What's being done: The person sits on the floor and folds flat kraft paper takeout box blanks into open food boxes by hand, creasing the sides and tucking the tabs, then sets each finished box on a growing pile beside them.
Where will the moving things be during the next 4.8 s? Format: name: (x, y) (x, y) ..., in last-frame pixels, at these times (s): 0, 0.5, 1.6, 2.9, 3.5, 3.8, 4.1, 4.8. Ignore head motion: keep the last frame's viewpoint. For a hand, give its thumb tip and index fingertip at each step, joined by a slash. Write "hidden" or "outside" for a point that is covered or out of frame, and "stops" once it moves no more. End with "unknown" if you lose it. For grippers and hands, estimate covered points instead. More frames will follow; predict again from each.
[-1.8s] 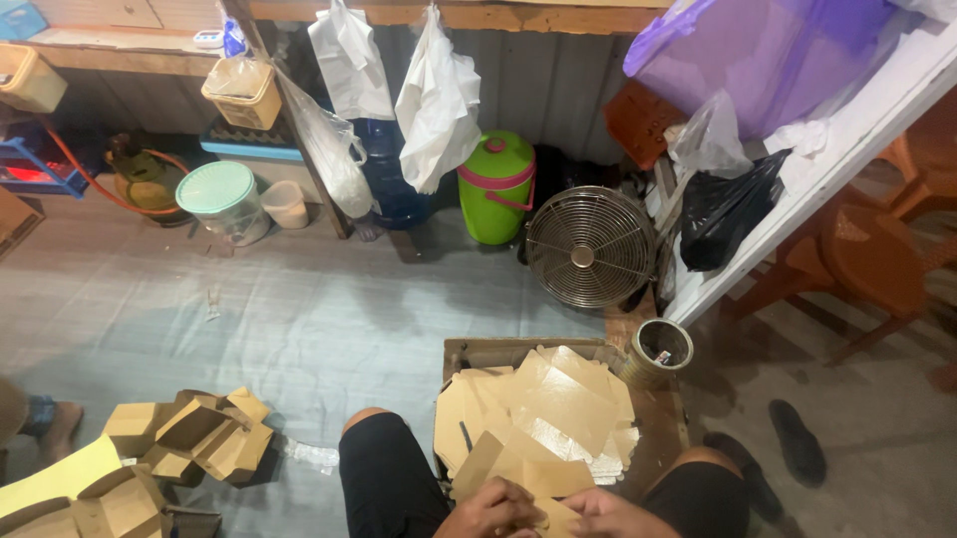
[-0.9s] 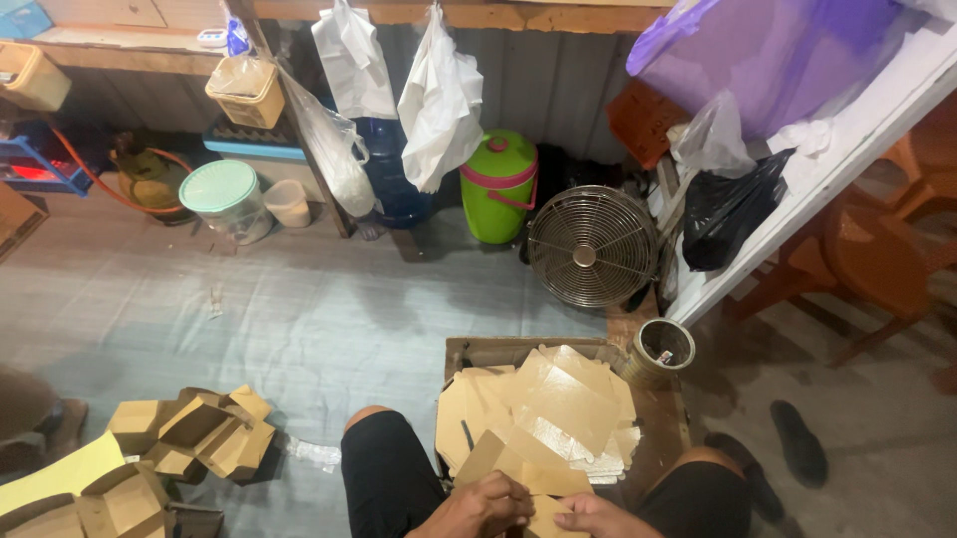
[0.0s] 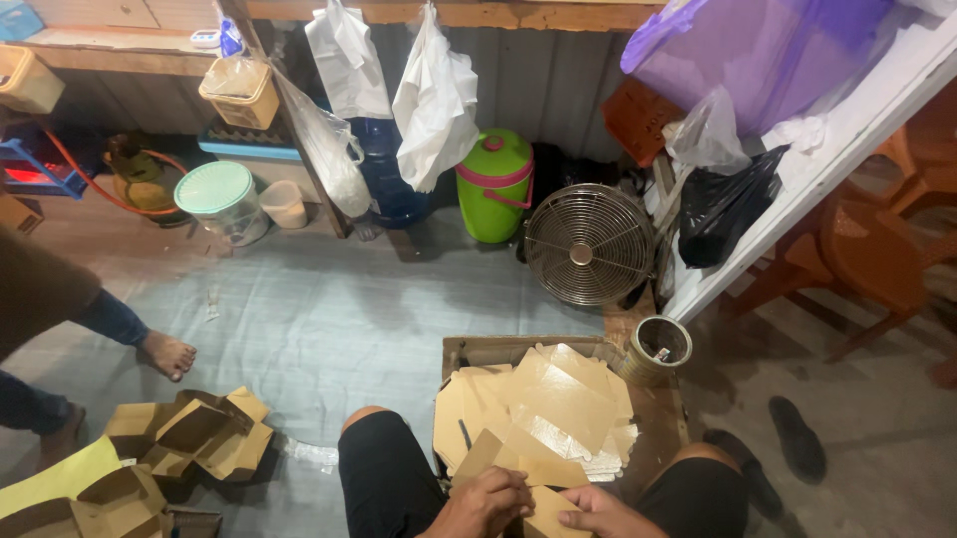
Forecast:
kraft paper takeout box: (526, 483) (526, 483) (587, 493) (649, 457) (654, 452) (658, 450) (661, 449) (663, 458)
left hand: (518, 513)/(525, 506) (513, 519)/(524, 510) outside/(594, 532) (650, 505)/(664, 485) (670, 492)/(663, 468) (674, 485)/(670, 474) (675, 490)/(666, 478) (682, 484)/(663, 417)
right hand: (548, 512)/(527, 508) (546, 515)/(521, 503) outside (694, 518)/(667, 513) (698, 513)/(673, 508) (699, 510)/(664, 498) (702, 509)/(664, 491) (695, 517)/(658, 497)

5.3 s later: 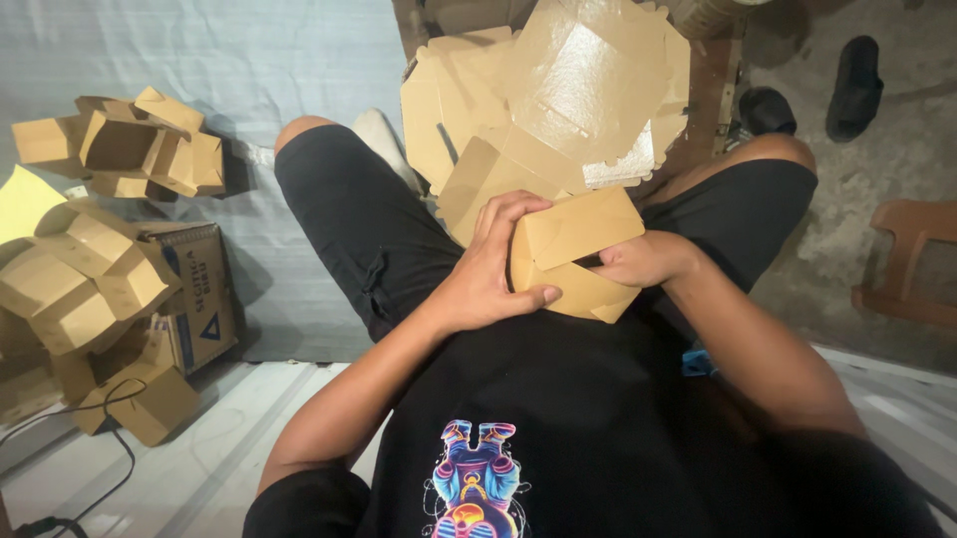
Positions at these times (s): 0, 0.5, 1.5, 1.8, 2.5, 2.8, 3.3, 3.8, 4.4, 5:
kraft paper takeout box: (550, 232) (546, 213) (543, 194) (539, 185) (505, 228) (502, 228) (501, 227) (508, 228) (507, 229) (502, 217)
left hand: (555, 296)/(546, 202) (542, 248)/(497, 158) (456, 204)/(446, 146) (439, 197)/(432, 149) (464, 250)/(464, 219) (454, 257)/(460, 219) (464, 263)/(452, 231) (474, 263)/(463, 232) (472, 280)/(470, 239) (466, 243)/(443, 198)
right hand: (577, 280)/(546, 240) (595, 237)/(566, 228) (525, 199)/(546, 160) (485, 256)/(481, 221) (486, 244)/(487, 244) (491, 245)/(485, 246) (492, 251)/(483, 245) (491, 252)/(485, 260) (487, 257)/(513, 261) (504, 215)/(503, 212)

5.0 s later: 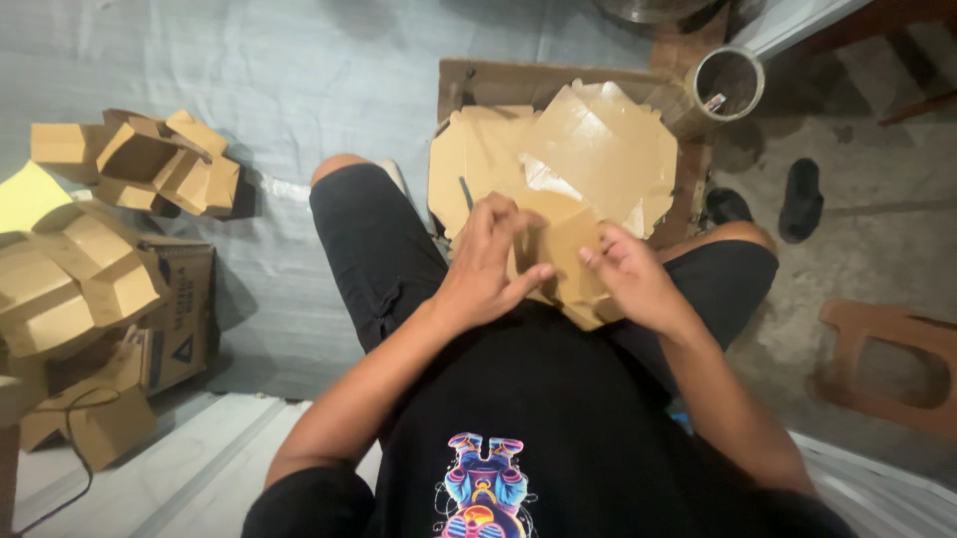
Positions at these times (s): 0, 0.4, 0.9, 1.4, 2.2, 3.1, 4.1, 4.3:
kraft paper takeout box: (565, 257) (575, 198) (569, 223) (542, 225) (503, 221) (150, 248) stops
flat kraft paper box blank: (598, 152) (598, 152) (598, 152) (598, 152) (598, 152) (509, 223) (603, 247) (651, 196)
left hand: (553, 271)/(536, 219) (540, 274)/(519, 256) (502, 277)/(484, 272) (511, 288)/(483, 202) (456, 270)/(438, 180) (448, 255)/(429, 214) (476, 354)/(483, 321) (470, 339)/(451, 315)
right hand: (579, 251)/(575, 249) (571, 236)/(597, 183) (555, 267)/(557, 246) (551, 268)/(546, 240) (533, 272)/(538, 229) (494, 273)/(515, 202) (521, 279)/(513, 260) (504, 288)/(498, 272)

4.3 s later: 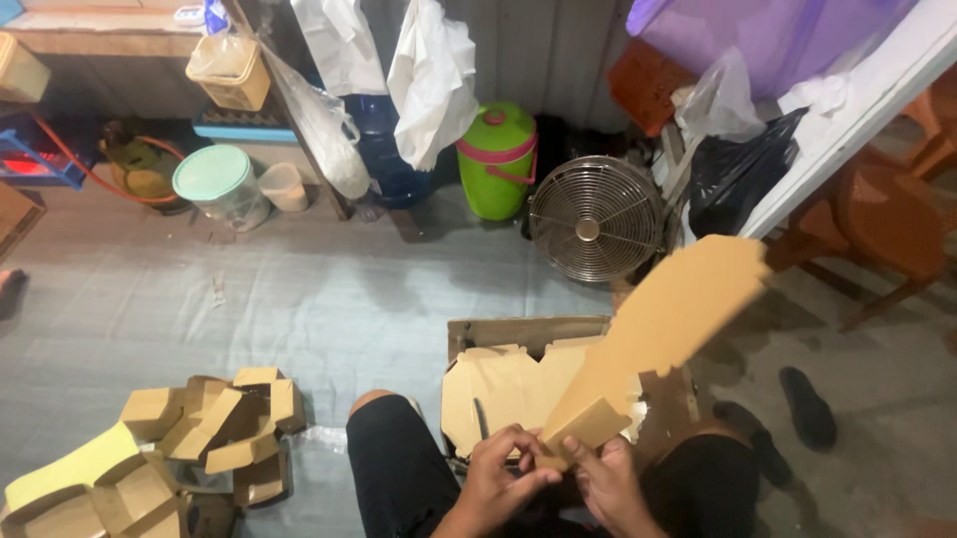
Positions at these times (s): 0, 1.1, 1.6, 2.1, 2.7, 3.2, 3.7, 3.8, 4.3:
flat kraft paper box blank: (658, 336) (561, 403) (629, 407) (625, 371) (631, 378) (636, 383) (619, 406) (615, 406) (584, 373)
left hand: (558, 476)/(539, 457) (480, 471)/(479, 450) (519, 442)/(519, 422) (523, 429)/(523, 406) (539, 434)/(551, 423) (539, 424)/(542, 412) (520, 421)/(514, 415) (518, 423)/(513, 417) (498, 412)/(488, 412)

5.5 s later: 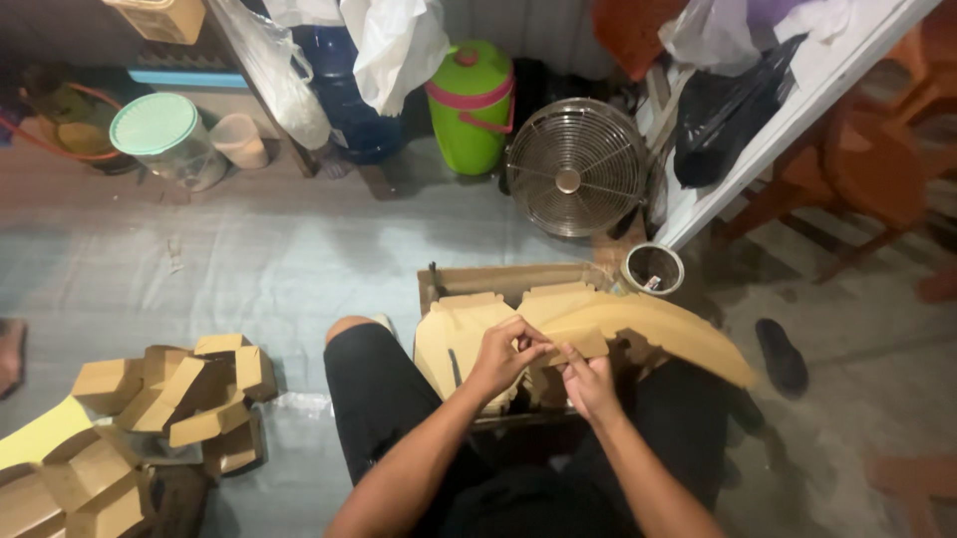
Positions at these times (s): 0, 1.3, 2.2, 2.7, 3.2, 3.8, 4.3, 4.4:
flat kraft paper box blank: (636, 336) (619, 369) (584, 364) (568, 323) (555, 316) (558, 328) (566, 347) (564, 347)
left hand: (549, 347)/(541, 340) (534, 385)/(521, 367) (424, 353)/(456, 334) (409, 329)/(442, 317) (398, 328)/(430, 316) (409, 332)/(437, 326) (430, 338)/(448, 331) (434, 347)/(451, 340)
right hand: (561, 337)/(561, 313) (546, 373)/(545, 356) (474, 390)/(463, 369) unknown

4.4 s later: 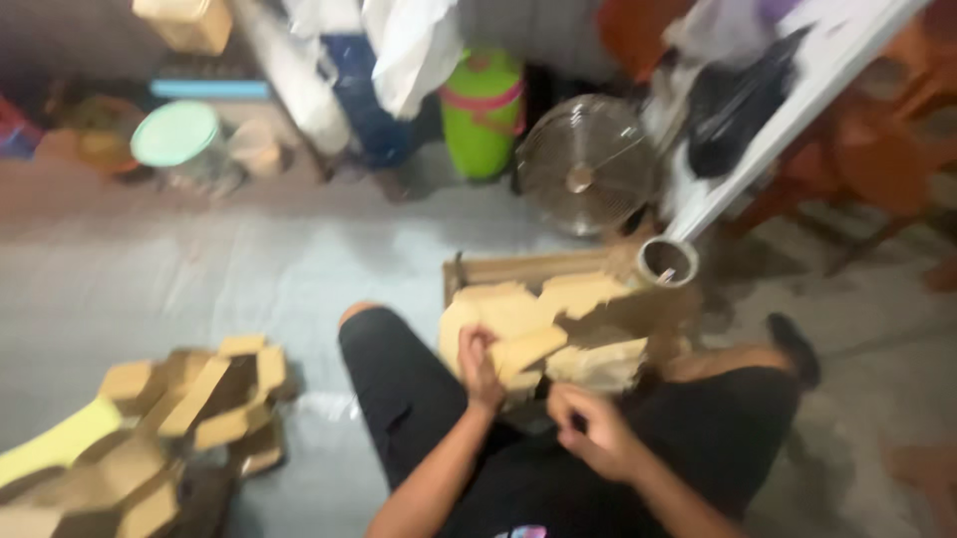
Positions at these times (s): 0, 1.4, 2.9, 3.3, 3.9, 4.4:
flat kraft paper box blank: (606, 326) (567, 339) (597, 368) (589, 365) (596, 367) (602, 357)
left hand: (479, 329)/(493, 324) (578, 410)/(584, 390) (582, 435)/(587, 424) (582, 438)/(582, 426) (585, 443)/(573, 432) (598, 423)/(584, 372)
right hand: (569, 436)/(559, 424) (584, 412)/(574, 404) (587, 422)/(585, 416) (586, 421)/(581, 419) (585, 427)/(577, 430) (590, 398)/(577, 396)

